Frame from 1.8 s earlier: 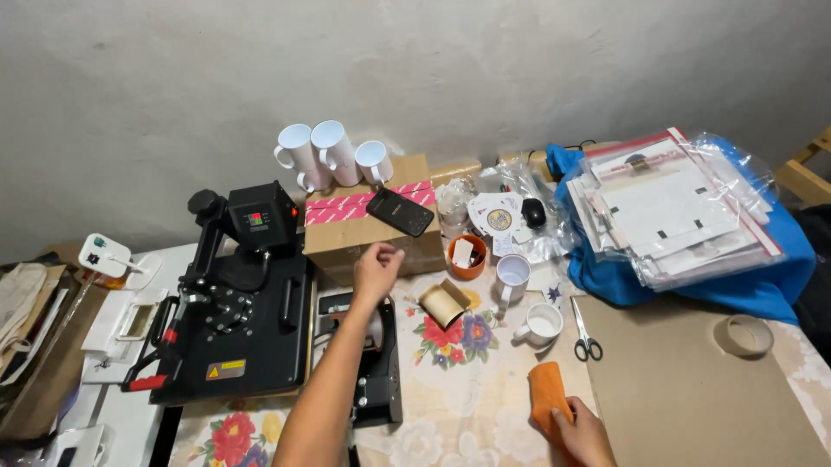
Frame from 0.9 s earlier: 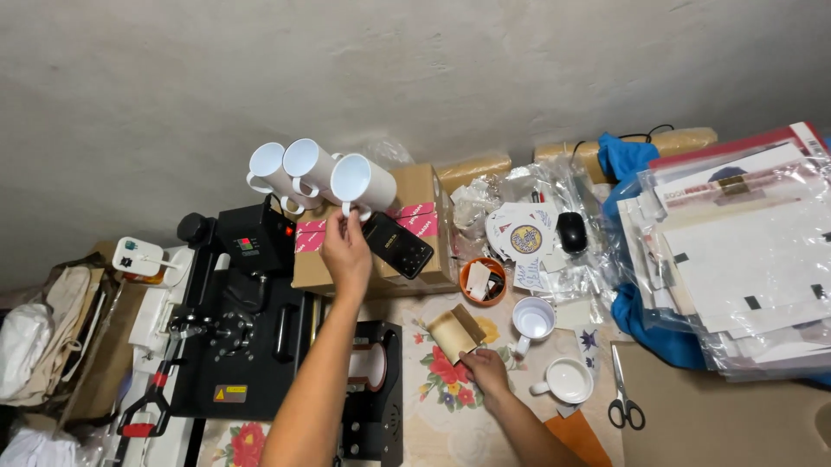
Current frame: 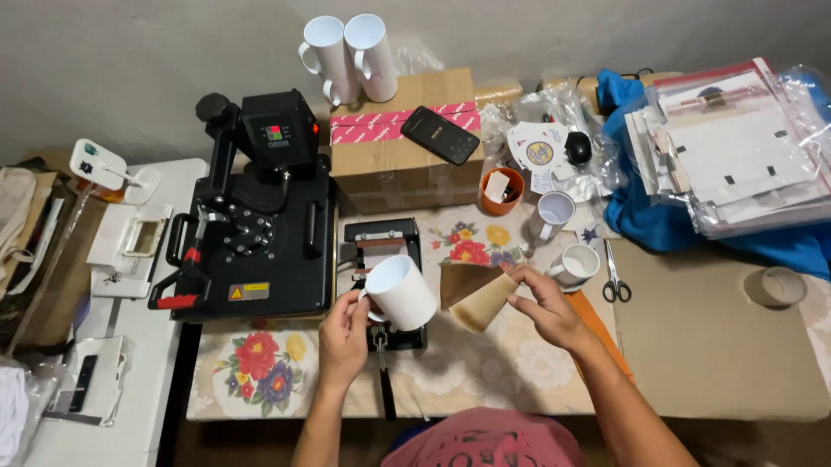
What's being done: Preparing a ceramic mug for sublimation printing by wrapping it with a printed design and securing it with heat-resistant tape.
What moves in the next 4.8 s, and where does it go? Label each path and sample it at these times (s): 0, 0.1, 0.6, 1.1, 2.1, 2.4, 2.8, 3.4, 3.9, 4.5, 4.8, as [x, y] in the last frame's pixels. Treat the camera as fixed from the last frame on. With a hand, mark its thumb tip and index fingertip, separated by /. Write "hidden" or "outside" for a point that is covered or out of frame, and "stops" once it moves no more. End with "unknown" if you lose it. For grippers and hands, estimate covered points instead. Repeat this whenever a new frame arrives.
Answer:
white ceramic mug: [401, 292] [418, 306] [415, 338] [422, 348] [489, 344] [522, 345] [568, 346] [562, 319] [570, 318] [574, 324] [574, 330]
curled brown wrap sheet: [476, 296] [481, 316] [463, 336] [441, 357] [499, 365] [540, 362] [591, 358] [582, 332] [593, 327] stops
left hand: [364, 303]/[369, 296] [380, 305]/[389, 301] [378, 335]/[388, 335] [399, 339]/[409, 342] [481, 335]/[467, 343] [520, 333]/[502, 340] [562, 336]/[540, 338] [570, 321]/[549, 329] [587, 333]/[571, 322] [605, 338]/[590, 313] [604, 343]/[590, 323]
right hand: [510, 294]/[507, 291] [510, 303]/[506, 292] [494, 322]/[497, 305] [461, 320]/[427, 312] [507, 344]/[485, 324] [549, 339]/[515, 325] [598, 333]/[548, 314] [564, 319]/[535, 301] [569, 314]/[537, 300] [559, 320]/[538, 315] [563, 320]/[533, 320]

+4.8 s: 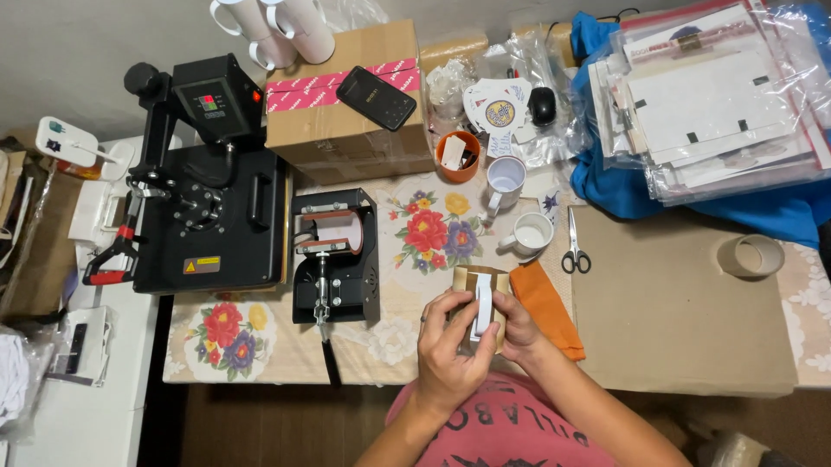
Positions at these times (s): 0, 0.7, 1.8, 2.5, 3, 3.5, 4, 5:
white ceramic mug: [482, 306] [474, 312] [455, 345] [343, 312] [263, 295] [251, 306] [260, 287] [355, 293]
curled brown wrap sheet: [495, 306] [488, 311] [471, 344] [337, 321] [258, 306] [249, 312] [258, 298] [352, 304]
left hand: [494, 322]/[481, 301] [477, 322]/[469, 306] [440, 336]/[451, 306] [355, 316]/[343, 291] [271, 309]/[263, 276] [266, 316]/[259, 282] [235, 315]/[253, 251] [278, 141]/[239, 107]
right hand: [491, 294]/[465, 294] [490, 302]/[463, 301] [457, 328]/[441, 320] [339, 355]/[340, 298] [272, 313]/[274, 289] [253, 333]/[274, 295] [278, 311]/[298, 296] [355, 316]/[373, 304]

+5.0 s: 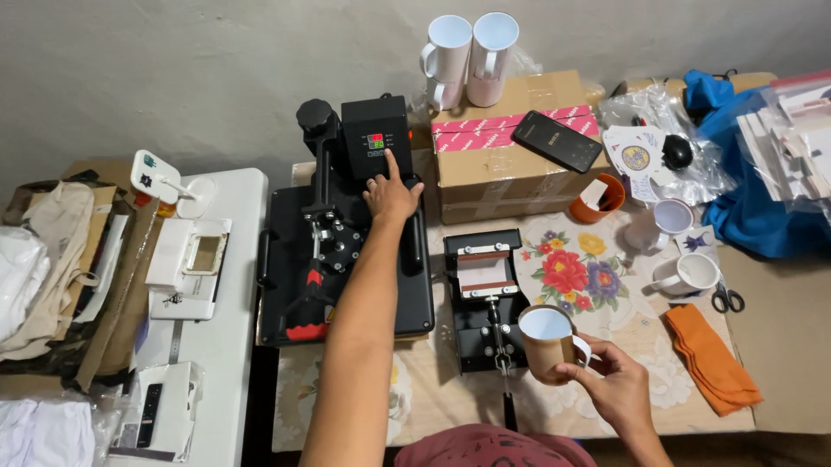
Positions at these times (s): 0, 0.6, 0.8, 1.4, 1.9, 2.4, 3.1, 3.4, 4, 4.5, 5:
orange cloth: [710, 359] [710, 359] [710, 359] [710, 359] [710, 359] [710, 359] [710, 359] [710, 359] [710, 359] [710, 359] [725, 350]
white ceramic mug: [551, 342] [574, 322] [576, 299] [548, 271] [535, 267] [531, 267] [520, 266] [507, 268] [478, 271] [487, 264] [492, 264]
curled brown wrap sheet: [549, 354] [572, 332] [574, 308] [537, 275] [530, 275] [525, 273] [513, 270] [500, 271] [475, 277] [486, 269] [499, 270]
black mug press lever: [509, 410] [509, 410] [509, 410] [508, 410] [507, 412] [506, 412] [507, 415] [508, 413] [508, 413] [518, 407] [505, 293]
left hand: [422, 184]/[385, 149] [486, 320]/[474, 307] [489, 392]/[477, 387] [525, 408]/[523, 420] [524, 416]/[518, 424] [525, 420]/[517, 426] [528, 423]/[519, 428] [528, 422]/[518, 428] [531, 423]/[516, 423] [542, 420]/[506, 390] [512, 291]/[485, 279]
right hand: [561, 368]/[574, 354] [581, 343]/[603, 334] [583, 318]/[607, 313] [563, 280]/[559, 271] [552, 276]/[544, 268] [537, 275]/[539, 268] [524, 273]/[530, 270] [506, 281]/[512, 266] [480, 281]/[488, 269] [513, 250]/[512, 226] [687, 322]/[706, 308]

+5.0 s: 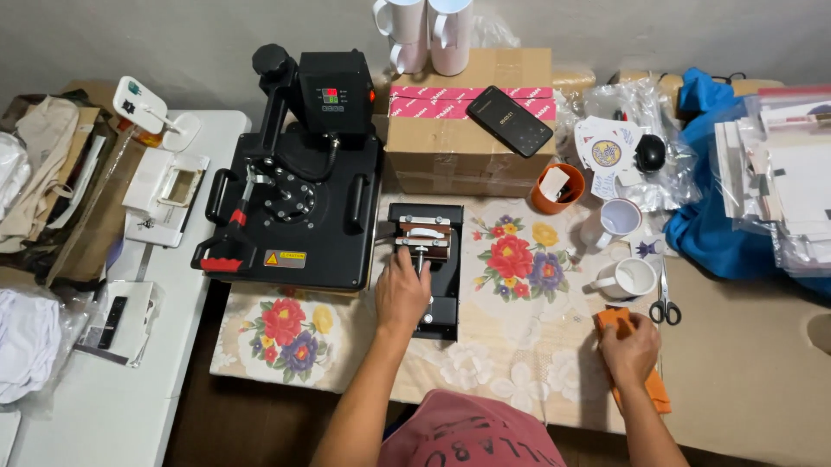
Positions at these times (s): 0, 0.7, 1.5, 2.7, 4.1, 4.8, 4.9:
orange cloth: [628, 357] [577, 343] [420, 311] [417, 319] [439, 311] [430, 316] [432, 316]
left hand: [428, 264]/[405, 249] [428, 248]/[424, 249] stops
right hand: [611, 327]/[632, 316] [579, 335]/[582, 328] [433, 310]/[436, 289] [434, 307]/[436, 302] [437, 340]/[441, 310] [446, 319]/[442, 298] [446, 314]/[441, 295]

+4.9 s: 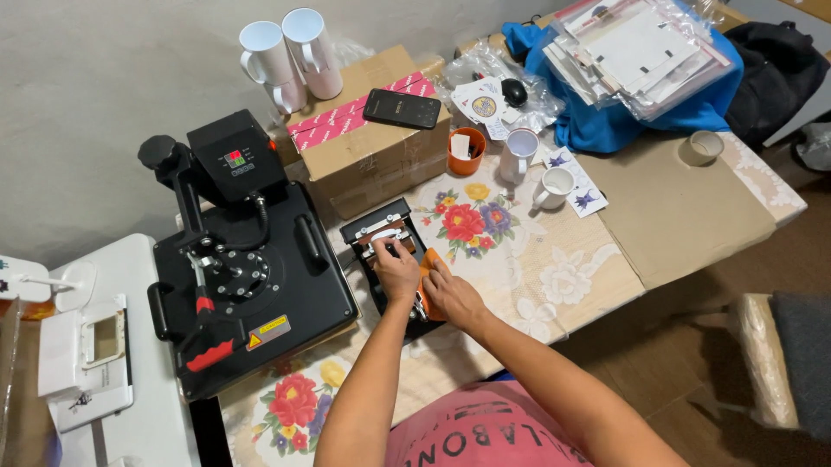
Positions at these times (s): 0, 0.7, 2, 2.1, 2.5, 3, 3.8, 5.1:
orange cloth: [432, 283] [428, 289] [434, 295] [431, 296] [424, 294] [423, 298] stops
left hand: [394, 243]/[393, 243] [393, 244]/[390, 244] [390, 242]/[389, 246] [393, 236]/[392, 243] [385, 228]/[392, 240] stops

